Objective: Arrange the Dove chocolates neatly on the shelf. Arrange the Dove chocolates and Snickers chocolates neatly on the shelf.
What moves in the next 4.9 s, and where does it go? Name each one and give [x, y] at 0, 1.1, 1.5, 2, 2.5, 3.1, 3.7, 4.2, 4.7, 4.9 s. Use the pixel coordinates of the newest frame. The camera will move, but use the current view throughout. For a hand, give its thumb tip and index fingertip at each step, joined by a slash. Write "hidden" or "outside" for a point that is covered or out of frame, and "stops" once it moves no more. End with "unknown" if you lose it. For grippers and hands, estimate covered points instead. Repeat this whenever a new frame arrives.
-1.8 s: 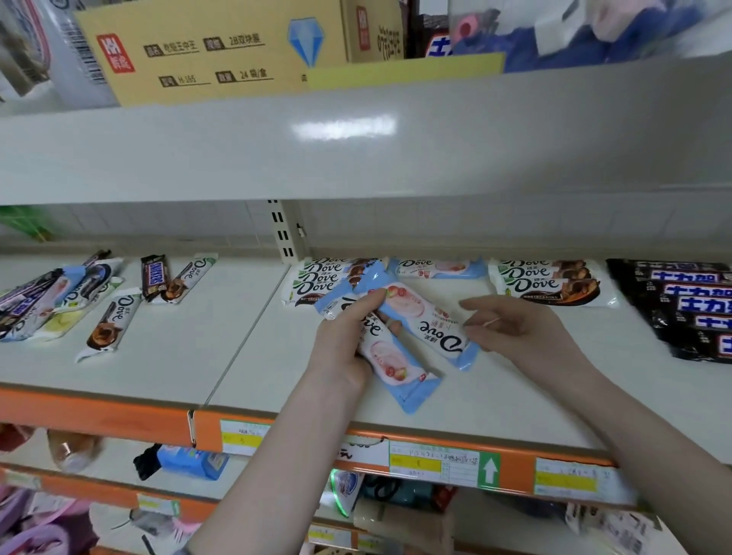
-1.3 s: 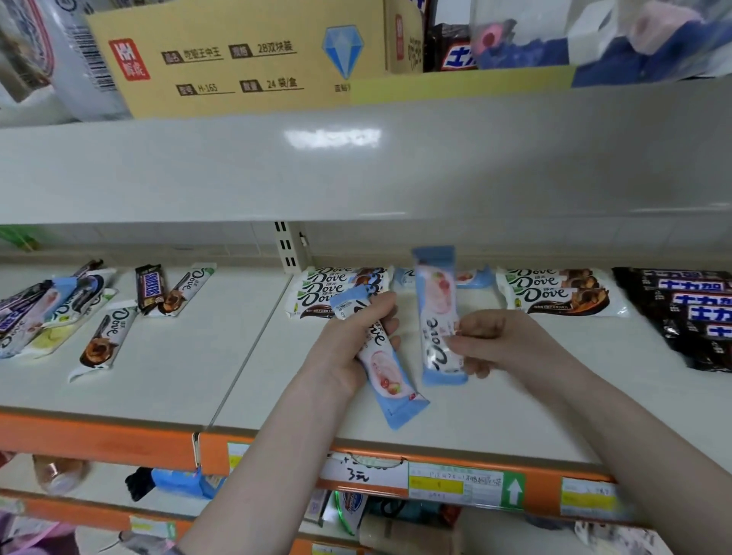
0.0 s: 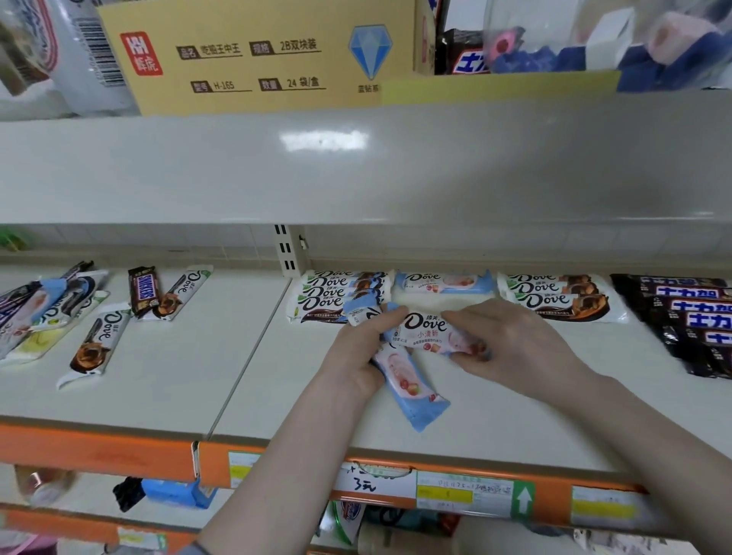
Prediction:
blue and pink Dove bar: [435, 332] [436, 290] [433, 288] [445, 288] stops
blue and pink Dove bar: [396, 366] [374, 358] [372, 352] [390, 330] [432, 345] [446, 304] stops
left hand: [414, 315]/[414, 314] [375, 308]/[372, 309] [345, 289]/[352, 300] [335, 273]/[376, 274] [392, 323]/[405, 327] [410, 312]/[413, 292] [411, 302]/[415, 287] [319, 352]/[302, 327] [36, 360]/[8, 335] outside
right hand: [461, 356]/[454, 325] [456, 299]/[471, 293] [445, 297]/[466, 295] [419, 352]/[414, 338] [450, 376]/[445, 335] [467, 315]/[453, 282] [466, 308]/[463, 293] [407, 347]/[410, 321] [114, 361]/[144, 337] [62, 352]/[98, 333]

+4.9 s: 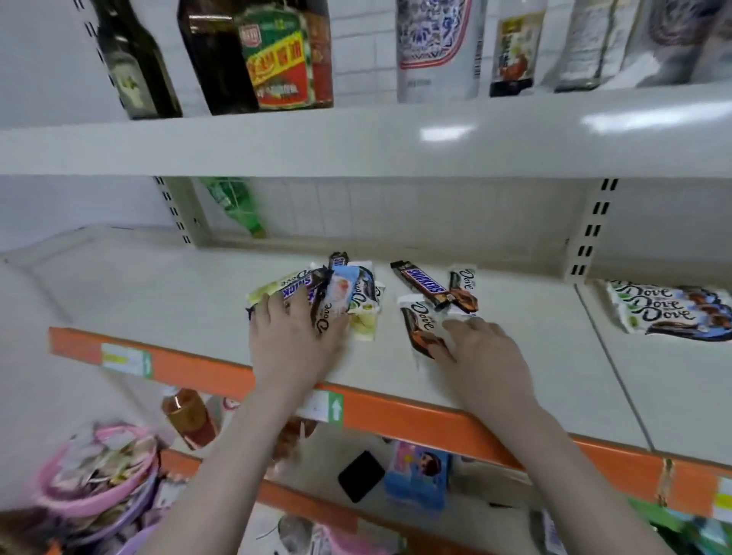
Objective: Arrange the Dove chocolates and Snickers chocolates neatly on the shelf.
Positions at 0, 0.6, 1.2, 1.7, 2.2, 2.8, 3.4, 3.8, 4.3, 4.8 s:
white and brown Dove bar: [422, 326] [416, 321] [422, 333] [416, 333] [418, 335] [449, 344] [631, 372] outside outside outside
blue and pink Dove bar: [336, 294] [339, 295] [327, 294] [339, 312] [328, 324] [351, 322] [480, 332] outside outside outside
Snickers bar: [313, 287] [318, 289] [333, 304] [329, 316] [312, 302] [321, 328] [456, 355] outside outside outside
Snickers bar: [286, 291] [310, 286] [316, 299] [321, 311] [309, 298] [314, 328] [435, 357] [724, 407] outside outside
left hand: [341, 317]/[296, 291] [349, 314]/[303, 298] [347, 323]/[308, 301] [341, 337]/[322, 320] [332, 303]/[305, 309] [349, 328]/[349, 322] [463, 317]/[488, 308] outside outside outside
right hand: [432, 338]/[442, 323] [429, 342]/[423, 318] [432, 348]/[438, 342] [423, 352]/[426, 327] [425, 343]/[423, 325] [452, 356]/[451, 343] [642, 381]/[640, 372] outside outside outside

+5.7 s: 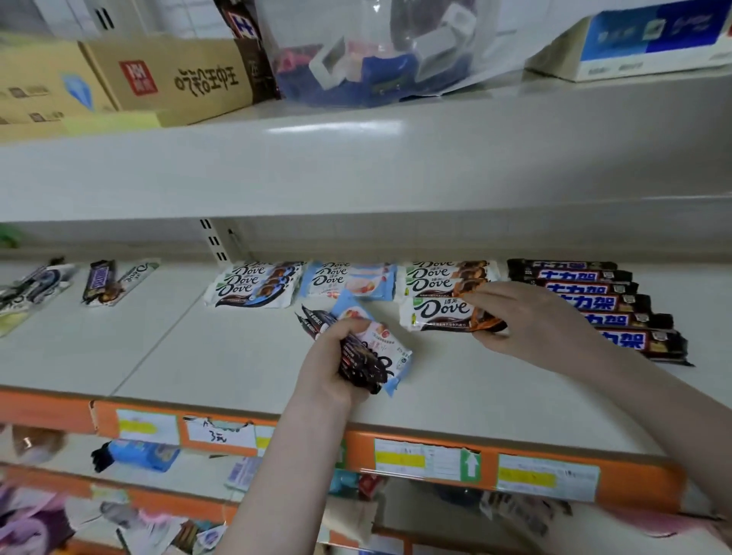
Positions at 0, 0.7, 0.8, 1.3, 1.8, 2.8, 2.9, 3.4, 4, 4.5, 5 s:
white and brown Dove bar: [451, 311] [447, 298] [444, 297] [444, 296] [451, 301] stops
blue and pink Dove bar: [375, 341] [375, 335] [375, 335] [368, 333] [371, 326] [298, 318] [301, 320] [305, 322] [324, 321] [341, 297] [344, 296]
Snickers bar: [353, 352] [350, 341] [349, 340] [343, 341] [346, 338] [236, 334] [233, 336] [234, 321] stops
Snickers bar: [342, 356] [339, 344] [339, 344] [332, 345] [334, 345] [220, 335] [217, 337] [220, 322] stops
left hand: [380, 330]/[382, 325] [373, 317]/[381, 309] [372, 317]/[379, 308] [364, 317]/[371, 308] [375, 323]/[377, 315] [259, 340]/[262, 331] [254, 341]/[259, 330] [254, 326]/[266, 312] [258, 318]/[265, 311] [253, 308]/[255, 304] [248, 300]/[253, 303]
right hand: [479, 332]/[465, 298] [462, 313]/[456, 291] [461, 314]/[455, 291] [466, 315]/[458, 289] [410, 324]/[399, 309] [308, 281]/[305, 272] [319, 289]/[316, 277] [314, 326]/[314, 292] [344, 339]/[342, 305] [353, 309]/[350, 285] [352, 306]/[354, 284]

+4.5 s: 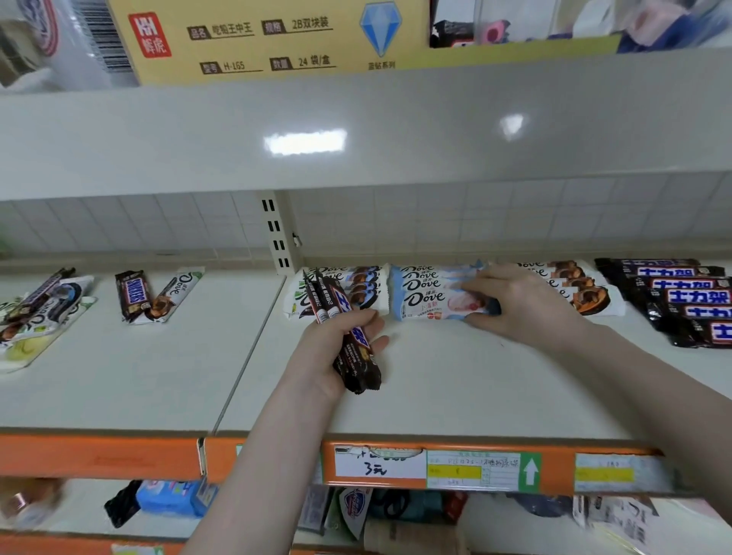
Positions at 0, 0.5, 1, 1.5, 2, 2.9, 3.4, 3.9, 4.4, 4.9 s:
Snickers bar: [353, 332] [357, 334] [348, 329] [362, 330] [365, 330] [665, 360] outside outside outside outside
Snickers bar: [336, 335] [341, 338] [333, 341] [328, 339] [324, 345] [594, 361] outside outside outside outside
left hand: [377, 316]/[377, 311] [372, 306]/[379, 310] [330, 287]/[356, 299] [362, 297]/[365, 310] [354, 293]/[362, 307] [631, 358]/[615, 351] outside outside [722, 339]/outside [672, 300]/[716, 314]
right hand: [469, 314]/[462, 287] [462, 310]/[457, 287] [466, 309]/[461, 286] [453, 305]/[455, 285] [395, 354]/[380, 337] outside/[724, 340] outside outside outside outside

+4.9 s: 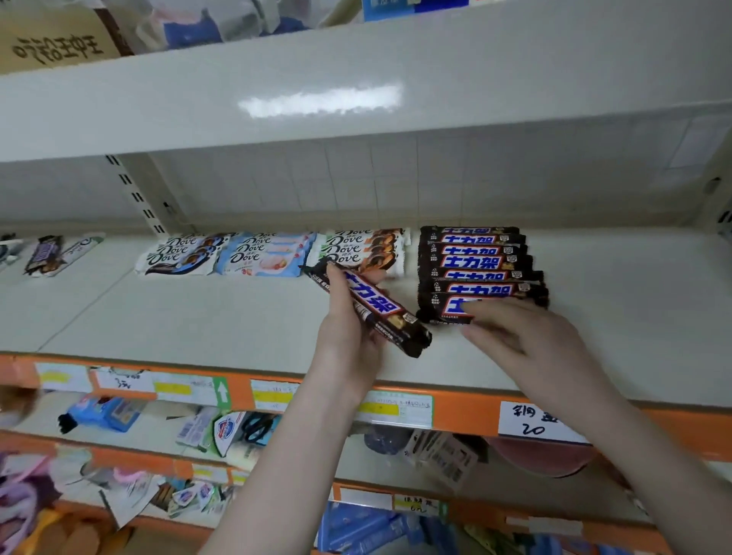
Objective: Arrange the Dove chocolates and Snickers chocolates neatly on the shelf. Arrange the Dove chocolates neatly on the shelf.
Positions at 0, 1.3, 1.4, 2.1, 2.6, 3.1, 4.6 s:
Snickers bar: [372, 304] [489, 328] [489, 325] [485, 324] [495, 324] stops
left hand: [338, 260]/[389, 273] [460, 345]/[457, 302] [461, 340]/[458, 299] [455, 336]/[440, 290] [332, 336]/[297, 302] outside outside
right hand: [461, 326]/[449, 308] [516, 344]/[505, 303] [517, 341]/[506, 302] [527, 340]/[524, 305] [420, 348]/[433, 321] [47, 365]/[82, 324] [26, 259]/[47, 259]

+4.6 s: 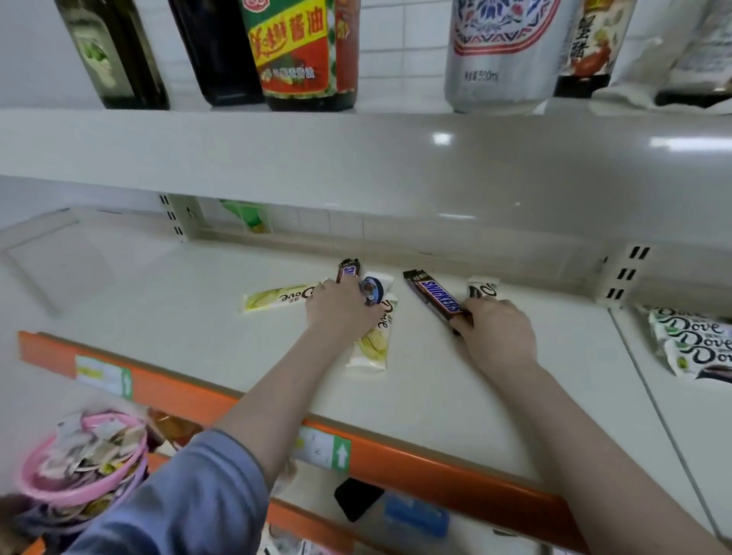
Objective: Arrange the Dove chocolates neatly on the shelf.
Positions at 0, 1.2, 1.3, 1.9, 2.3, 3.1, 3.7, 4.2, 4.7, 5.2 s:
Snickers bar: [437, 298] [455, 322] [457, 323] [505, 349] [581, 402] outside outside outside outside outside
Snickers and white Dove bar bunch: [358, 285] [383, 313] [389, 317] [361, 311] [404, 369] outside outside hidden outside outside
left hand: [375, 304]/[345, 285] [402, 326]/[366, 308] [403, 334]/[374, 314] [381, 324]/[391, 305] [441, 354]/[447, 347] outside outside outside outside outside
right hand: [456, 312]/[463, 311] [475, 337]/[469, 327] [479, 339]/[472, 326] [521, 363]/[512, 357] [615, 410]/[587, 413] outside unknown

